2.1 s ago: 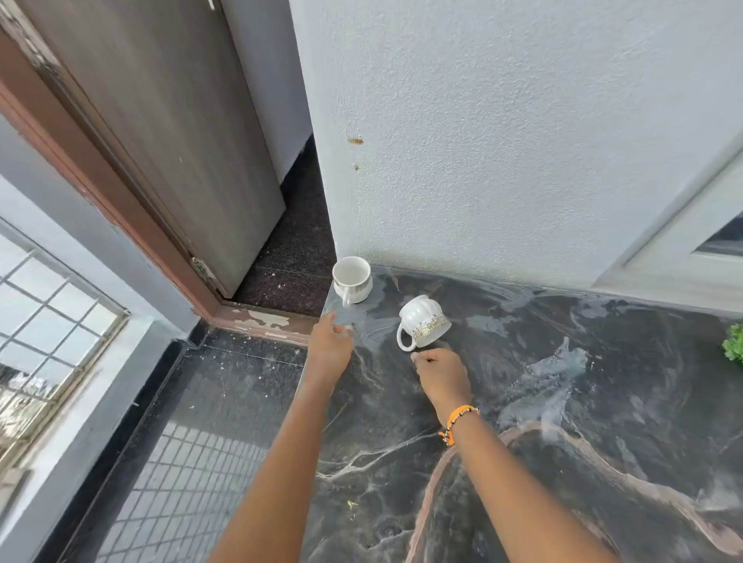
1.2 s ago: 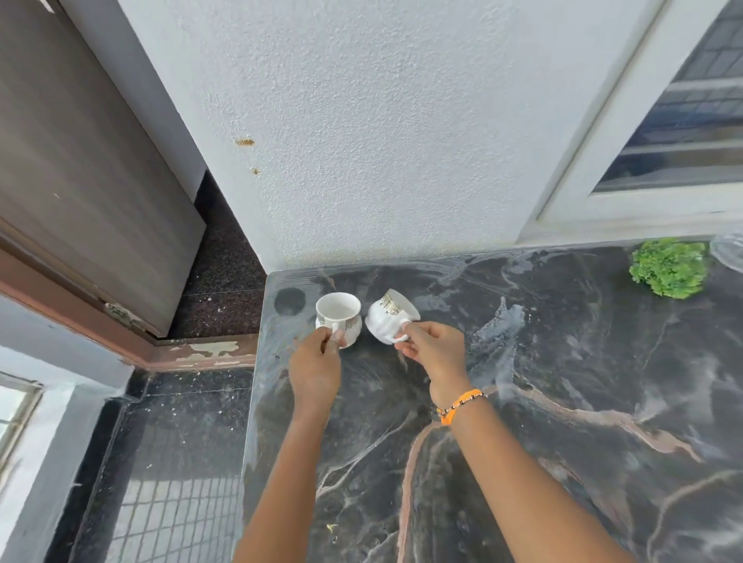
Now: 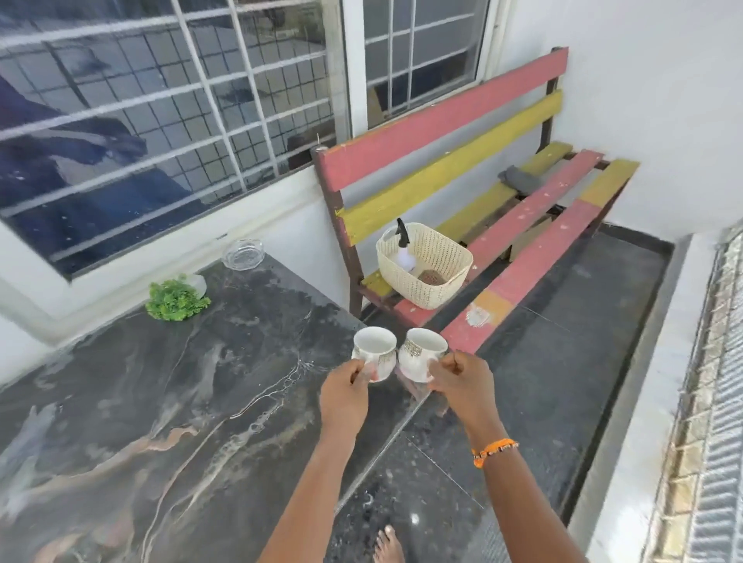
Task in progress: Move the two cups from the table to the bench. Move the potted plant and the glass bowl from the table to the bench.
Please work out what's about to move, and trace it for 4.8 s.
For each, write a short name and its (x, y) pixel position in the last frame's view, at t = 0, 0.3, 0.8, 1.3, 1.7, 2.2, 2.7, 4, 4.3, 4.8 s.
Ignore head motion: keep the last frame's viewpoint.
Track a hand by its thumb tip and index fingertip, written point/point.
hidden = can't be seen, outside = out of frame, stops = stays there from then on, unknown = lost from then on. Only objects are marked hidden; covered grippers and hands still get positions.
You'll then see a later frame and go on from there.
white patterned cup: (375, 352) (445, 304) (485, 293) (467, 308) (465, 321) stops
white patterned cup: (421, 354) (497, 311) (514, 292) (489, 305) (485, 311) stops
small green potted plant: (178, 298) (178, 298) (178, 298) (178, 298) (178, 298) (178, 298) (178, 298) (175, 290) (201, 285) (203, 292)
clear glass bowl: (244, 254) (244, 254) (244, 254) (244, 254) (244, 254) (244, 254) (244, 254) (247, 256) (248, 282) (253, 288)
left hand: (365, 362)/(372, 379) (436, 309)/(441, 318) (485, 298)/(487, 307) (470, 320)/(471, 330) (472, 332)/(471, 339) (472, 332)/(463, 330) (370, 305)/(371, 295) (180, 294)/(180, 295) (187, 288)/(190, 291) (200, 328)/(179, 326)
right hand: (432, 362)/(440, 378) (505, 322)/(517, 332) (518, 306)/(528, 304) (497, 318)/(505, 321) (491, 324)/(496, 328) (499, 315)/(495, 319) (400, 295)/(394, 298) (252, 281)/(241, 270) (250, 295)/(238, 290) (265, 278)/(268, 275)

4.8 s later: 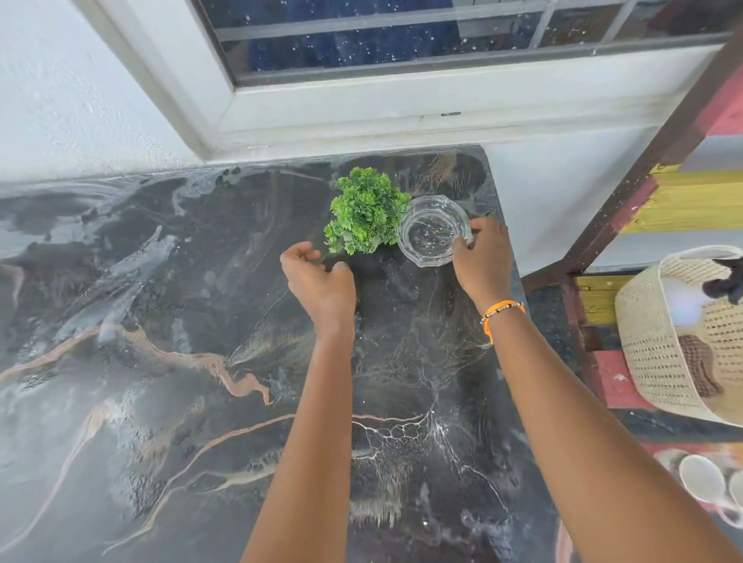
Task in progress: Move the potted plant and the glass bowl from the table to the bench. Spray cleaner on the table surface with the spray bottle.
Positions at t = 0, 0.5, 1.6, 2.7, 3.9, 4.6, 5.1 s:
small green potted plant: (367, 211) (365, 209) outside outside stops
clear glass bowl: (434, 231) (448, 248) outside outside outside stops
white spray bottle with black trigger: (691, 300) (691, 300) (691, 300) (691, 300) (691, 300) (701, 308) outside
left hand: (336, 263)/(313, 243) (384, 235)/(347, 234) outside outside outside (740, 380)/outside outside
right hand: (460, 236)/(466, 230) (475, 252)/(482, 270) outside outside outside (736, 311)/(731, 298) outside

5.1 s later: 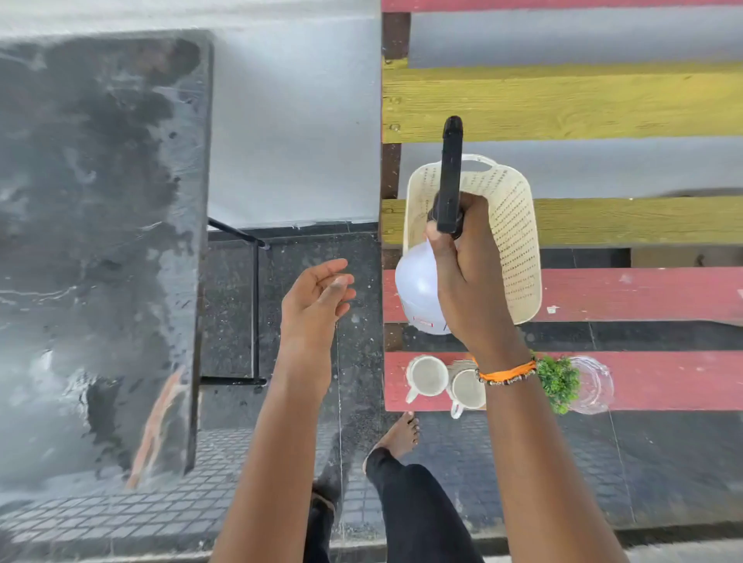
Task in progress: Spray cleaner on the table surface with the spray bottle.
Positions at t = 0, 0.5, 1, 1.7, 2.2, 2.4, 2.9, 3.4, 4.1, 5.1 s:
white spray bottle with black trigger: (427, 273) outside outside outside outside outside outside outside (63, 239) outside
left hand: (343, 277)/(347, 260) outside outside outside outside outside outside outside outside outside
right hand: (433, 224)/(433, 210) outside outside outside outside outside outside outside (30, 132)/(15, 151) outside

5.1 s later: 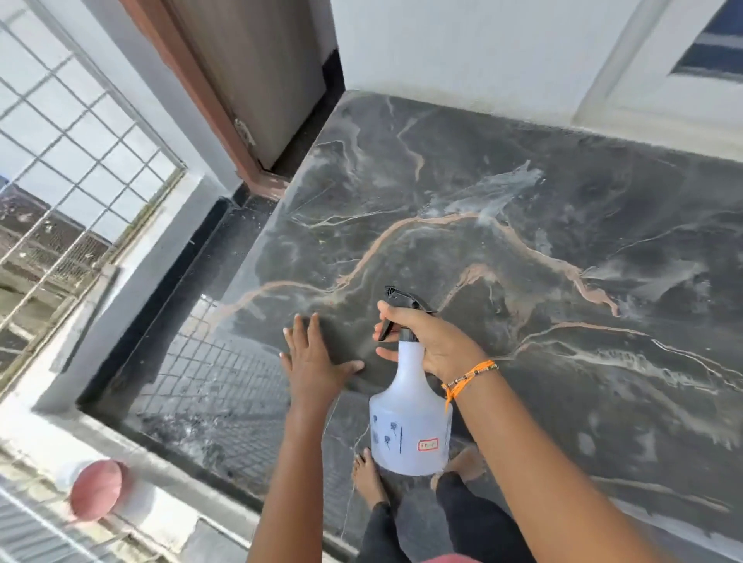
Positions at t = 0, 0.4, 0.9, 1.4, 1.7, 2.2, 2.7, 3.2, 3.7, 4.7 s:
white spray bottle with black trigger: (410, 409) (327, 437) (445, 473) outside outside outside outside outside outside outside
left hand: (360, 358)/(311, 311) (346, 378)/(312, 318) (424, 420)/(414, 336) (569, 476)/(583, 388) (656, 514)/(651, 414) outside outside outside outside outside
right hand: (376, 306)/(378, 318) (333, 326)/(336, 340) (481, 356)/(481, 375) (646, 450)/(644, 466) outside outside outside outside outside outside

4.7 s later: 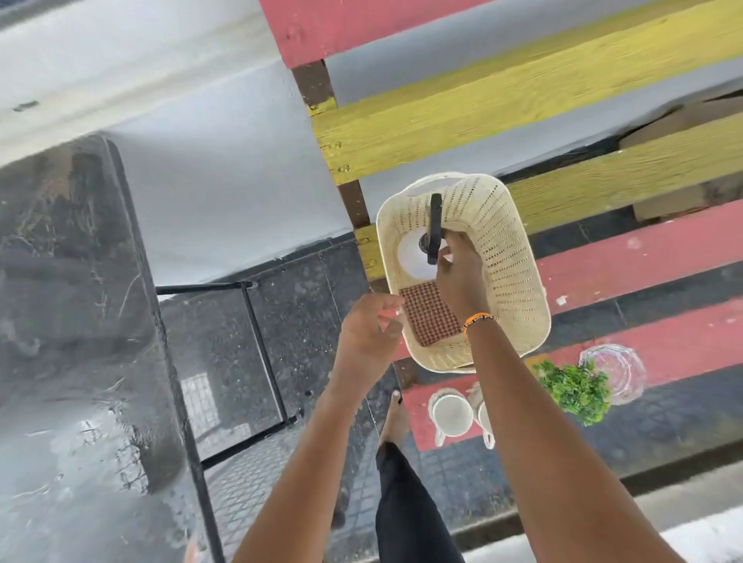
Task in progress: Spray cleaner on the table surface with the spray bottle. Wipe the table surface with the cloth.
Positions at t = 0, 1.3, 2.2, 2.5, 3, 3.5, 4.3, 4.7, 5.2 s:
white spray bottle with black trigger: (423, 250) (359, 334) hidden hidden hidden hidden hidden hidden hidden
red checkered cloth: (431, 312) (233, 419) outside outside outside outside outside outside outside
left hand: (390, 319)/(402, 301) (240, 409)/(243, 387) outside outside outside outside outside outside outside
right hand: (443, 259)/(431, 234) (254, 444)/(223, 440) outside outside outside outside outside outside outside

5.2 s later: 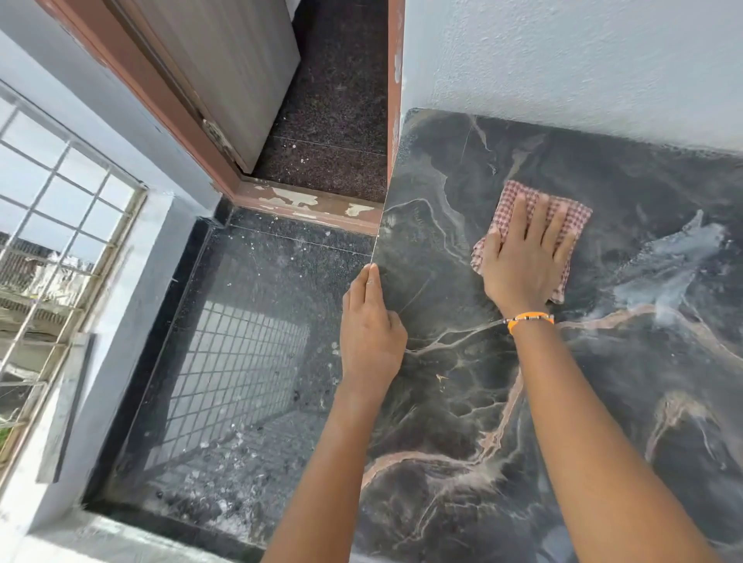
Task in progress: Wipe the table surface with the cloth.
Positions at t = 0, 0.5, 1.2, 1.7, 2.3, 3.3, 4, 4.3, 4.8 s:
red checkered cloth: (533, 240) (432, 154) (667, 203) (476, 220) (728, 286) (680, 367) (503, 336) (617, 327) outside
left hand: (378, 309)/(367, 261) (406, 304)/(377, 261) (474, 309)/(426, 251) (467, 322)/(419, 267) (507, 387)/(453, 294) (487, 435)/(444, 330) (483, 434)/(445, 330) (579, 461)/(529, 346) (616, 464)/(576, 350)
right hand: (495, 233)/(523, 201) (393, 163)/(398, 125) (633, 187)/(658, 157) (440, 233)/(443, 190) (685, 268)/(722, 237) (639, 357)/(656, 313) (456, 338)/(452, 308) (575, 324)/(565, 289) outside

